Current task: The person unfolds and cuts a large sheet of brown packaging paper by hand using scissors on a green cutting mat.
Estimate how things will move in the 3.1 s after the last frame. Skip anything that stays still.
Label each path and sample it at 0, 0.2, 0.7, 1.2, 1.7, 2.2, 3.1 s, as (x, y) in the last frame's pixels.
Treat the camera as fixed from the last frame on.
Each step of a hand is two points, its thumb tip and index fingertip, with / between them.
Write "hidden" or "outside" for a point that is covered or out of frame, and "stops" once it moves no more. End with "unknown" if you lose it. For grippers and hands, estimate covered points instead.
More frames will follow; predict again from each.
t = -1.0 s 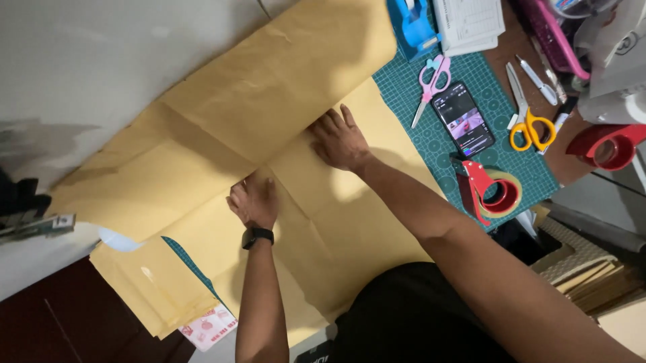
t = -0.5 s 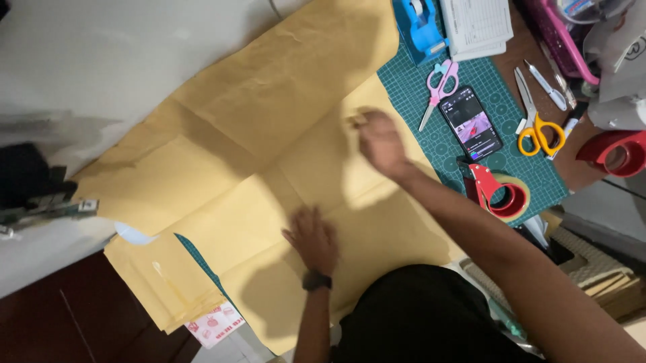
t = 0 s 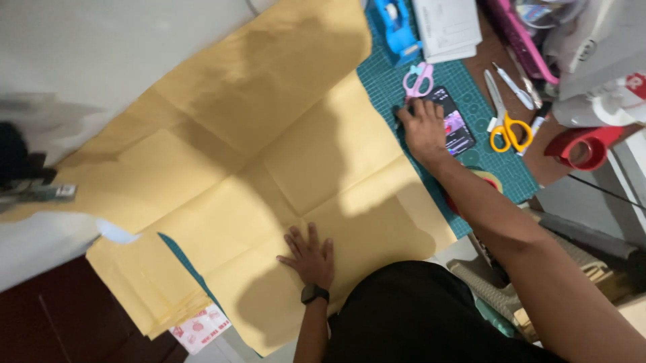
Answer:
pink scissors: (415, 89) (403, 89) (347, 95) stops
red tape dispenser with tape roll: (482, 185) (482, 185) (482, 185) (472, 190) (465, 198) (452, 204) (452, 204)
left hand: (330, 240)/(312, 223) (330, 240)/(312, 224) (331, 240)/(312, 225) (333, 247)/(313, 230) (362, 269)/(334, 243) (357, 285)/(345, 263) (296, 338)/(276, 327)
right hand: (403, 118)/(400, 116) (377, 112)/(377, 111) (341, 174)/(336, 164) (447, 214)/(465, 197) (453, 215)/(462, 208) (424, 258)/(427, 240) (422, 283)/(399, 266)

